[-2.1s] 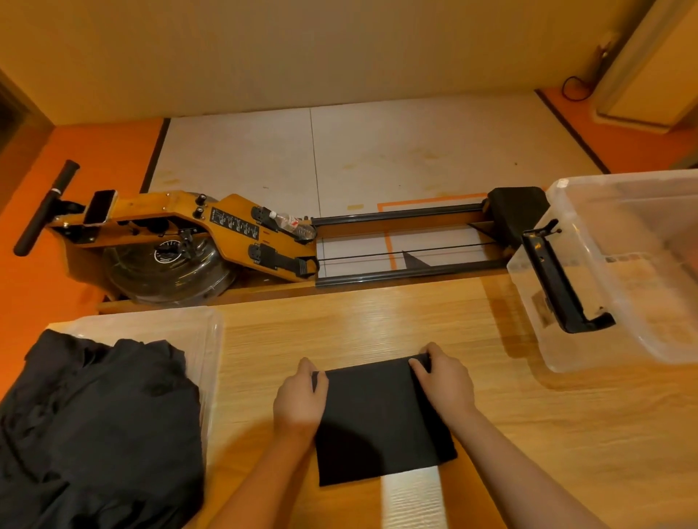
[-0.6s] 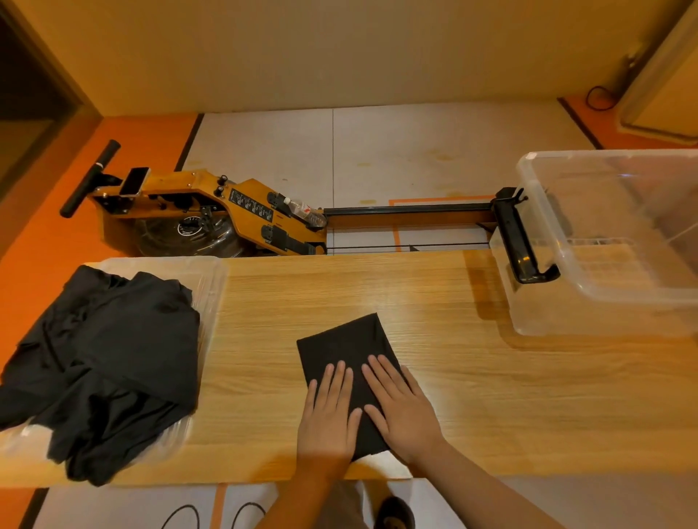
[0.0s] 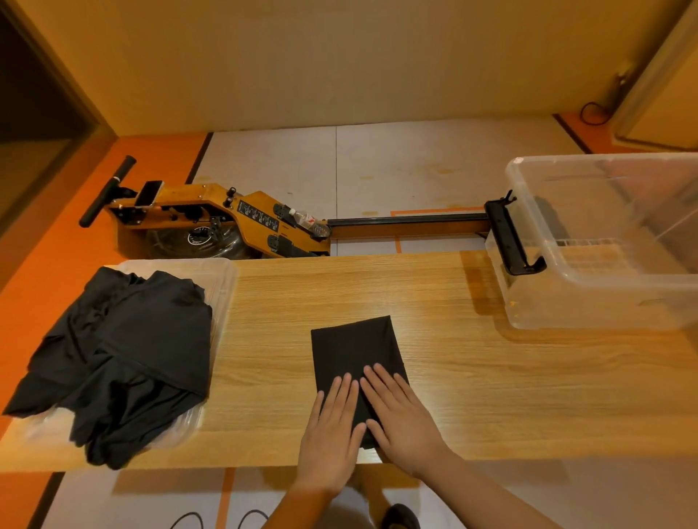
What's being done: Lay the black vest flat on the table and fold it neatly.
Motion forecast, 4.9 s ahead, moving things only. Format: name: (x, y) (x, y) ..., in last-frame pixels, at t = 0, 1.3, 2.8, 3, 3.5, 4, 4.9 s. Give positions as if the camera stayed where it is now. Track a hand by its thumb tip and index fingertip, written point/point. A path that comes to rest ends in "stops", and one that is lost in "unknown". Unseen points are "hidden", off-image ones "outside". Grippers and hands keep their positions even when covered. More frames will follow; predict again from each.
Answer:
black vest: (360, 376) (359, 415) (358, 390) (352, 392) (355, 398) (362, 412) (377, 370)
left hand: (359, 415)/(348, 386) (328, 450)/(336, 429) (337, 399)/(332, 368) (337, 403)/(328, 371) (347, 406)/(332, 380) (346, 385)/(351, 363) (359, 431)/(358, 391)
right hand: (368, 422)/(367, 383) (395, 454)/(379, 442) (343, 400)/(339, 386) (348, 398)/(346, 368) (352, 394)/(351, 376) (386, 421)/(380, 399) (404, 416)/(402, 390)

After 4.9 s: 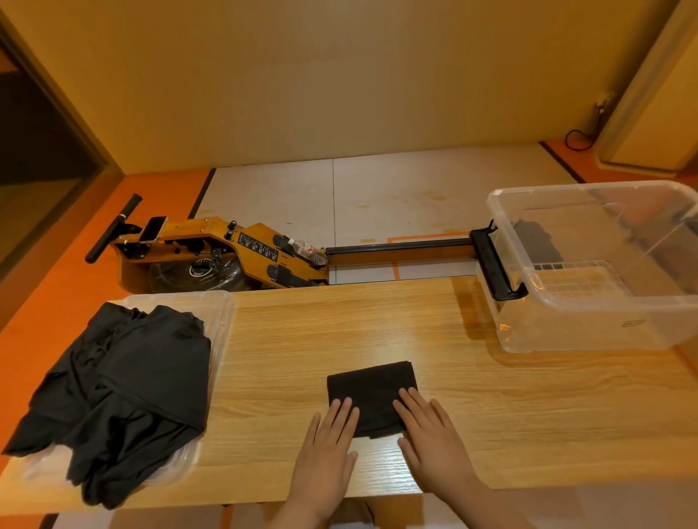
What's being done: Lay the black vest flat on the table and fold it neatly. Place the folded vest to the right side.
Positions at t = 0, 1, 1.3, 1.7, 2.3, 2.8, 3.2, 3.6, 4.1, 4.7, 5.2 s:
black vest: (373, 398) (381, 395) (409, 351) (452, 308) (461, 304) (467, 308) (469, 299) stops
left hand: (356, 462)/(355, 420) (379, 446)/(372, 400) (396, 369)/(402, 342) (442, 312)/(452, 295) (449, 317)/(462, 301) (456, 325)/(467, 307) (459, 316)/(469, 299) (455, 310)/(465, 293) (437, 315)/(443, 288) (259, 373)/(248, 343) (131, 386)/(115, 350)
right hand: (401, 445)/(398, 417) (384, 433)/(389, 408) (398, 371)/(409, 365) (434, 326)/(453, 314) (452, 321)/(471, 310) (457, 329)/(473, 314) (451, 321)/(471, 300) (450, 317)/(468, 294) (443, 327)/(457, 314) (294, 351)/(305, 338) (146, 404)/(163, 343)

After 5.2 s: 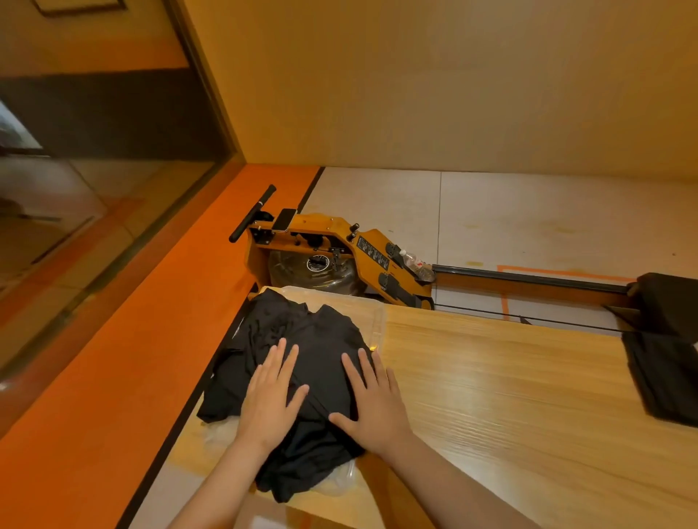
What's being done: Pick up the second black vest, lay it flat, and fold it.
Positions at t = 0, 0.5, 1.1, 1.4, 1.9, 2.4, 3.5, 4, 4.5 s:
black vest: (311, 376) (321, 363) (414, 314) (438, 318) (399, 360) (403, 372) (514, 222) (520, 205) (525, 211)
left hand: (309, 384)/(298, 344) (295, 362)/(302, 364) (414, 198)/(418, 209) (408, 151)/(415, 164) (338, 301)/(341, 313) (343, 317)/(347, 322) (389, 50)/(397, 60) (418, 17)/(412, 8) (382, 60)/(387, 57)
right hand: (329, 409)/(346, 349) (349, 366)/(347, 356) (505, 231)/(502, 251) (529, 312)/(536, 306) (537, 357)/(531, 357) (534, 362)/(531, 348) outside outside outside

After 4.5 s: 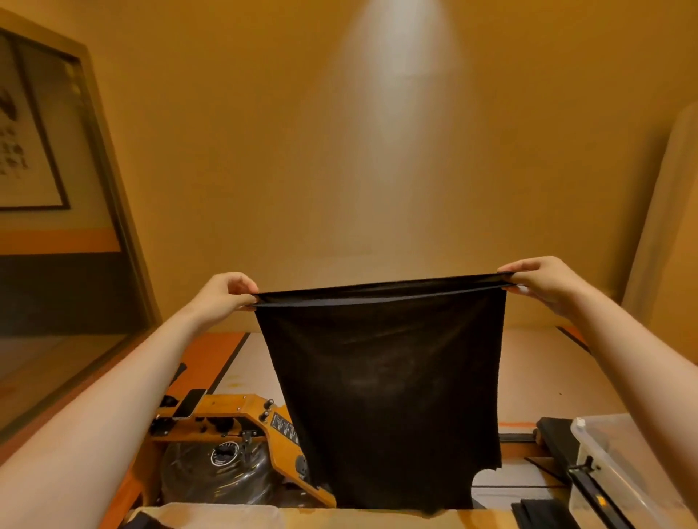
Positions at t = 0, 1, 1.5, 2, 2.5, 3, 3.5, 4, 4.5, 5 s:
black vest: (390, 393) (376, 392) (383, 367) (361, 400) (369, 506) outside outside outside outside outside
left hand: (252, 299)/(255, 297) (250, 295)/(255, 296) (249, 241)/(254, 243) (224, 302)/(234, 301) (204, 456)/(214, 453) outside outside outside outside outside
right hand: (511, 280)/(497, 275) (504, 283)/(500, 285) (516, 233)/(506, 238) (509, 291)/(495, 295) (561, 459)/(547, 449) outside outside outside outside outside

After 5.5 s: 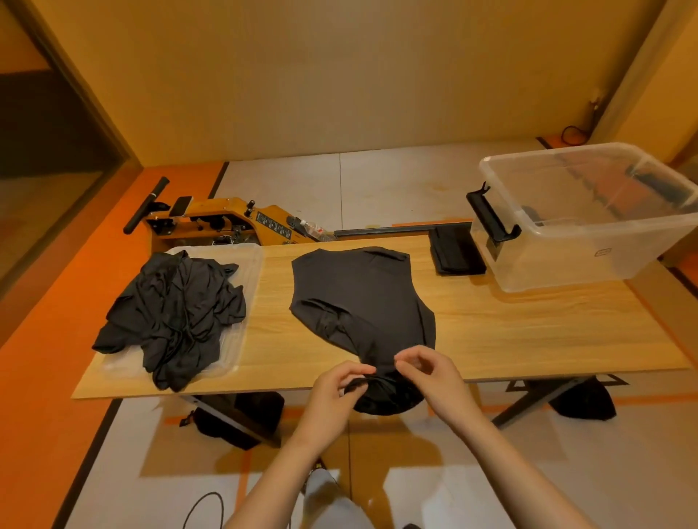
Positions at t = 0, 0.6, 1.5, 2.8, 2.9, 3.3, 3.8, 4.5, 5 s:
black vest: (369, 316) (357, 316) (358, 315) (344, 171) (331, 165) (306, 82) (305, 81) (353, 280) (357, 314)
left hand: (365, 383)/(378, 369) (347, 372)/(340, 367) (301, 328)/(306, 322) (154, 61)/(155, 55) (163, 68)/(164, 66) outside (148, 36)/(147, 30) (237, 338)/(240, 335) (236, 401)/(243, 393)
right hand: (396, 364)/(392, 361) (355, 351)/(339, 359) (413, 300)/(404, 295) outside outside outside outside (484, 285)/(477, 277) (502, 357)/(495, 345)

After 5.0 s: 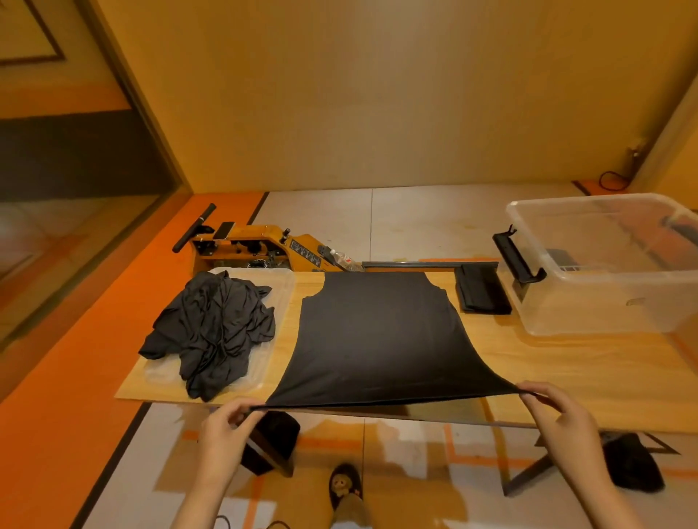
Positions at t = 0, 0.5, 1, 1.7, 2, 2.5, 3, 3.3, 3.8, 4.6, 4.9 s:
black vest: (380, 341) (380, 363) (379, 372) (383, 362) (381, 331) (380, 314) (378, 306) (379, 313) (386, 344) (387, 346) (366, 325)
left hand: (261, 414)/(268, 406) (249, 449)/(256, 441) (240, 467)/(246, 466) (254, 391)/(256, 395) (269, 320)/(274, 322) (306, 261)/(305, 256) (333, 334)/(319, 313) (330, 357)/(319, 338) (333, 424)/(321, 372) (284, 394)/(301, 377) (268, 304)/(278, 303)
right hand: (522, 398)/(515, 386) (535, 450)/(531, 434) (532, 461)/(522, 454) (522, 396)/(515, 393) (492, 309)/(487, 307) (446, 256)/(451, 254) (408, 330)/(412, 319) (420, 352)/(428, 340) (418, 413)/(437, 380) (455, 396)/(449, 382) (448, 321)/(446, 324)

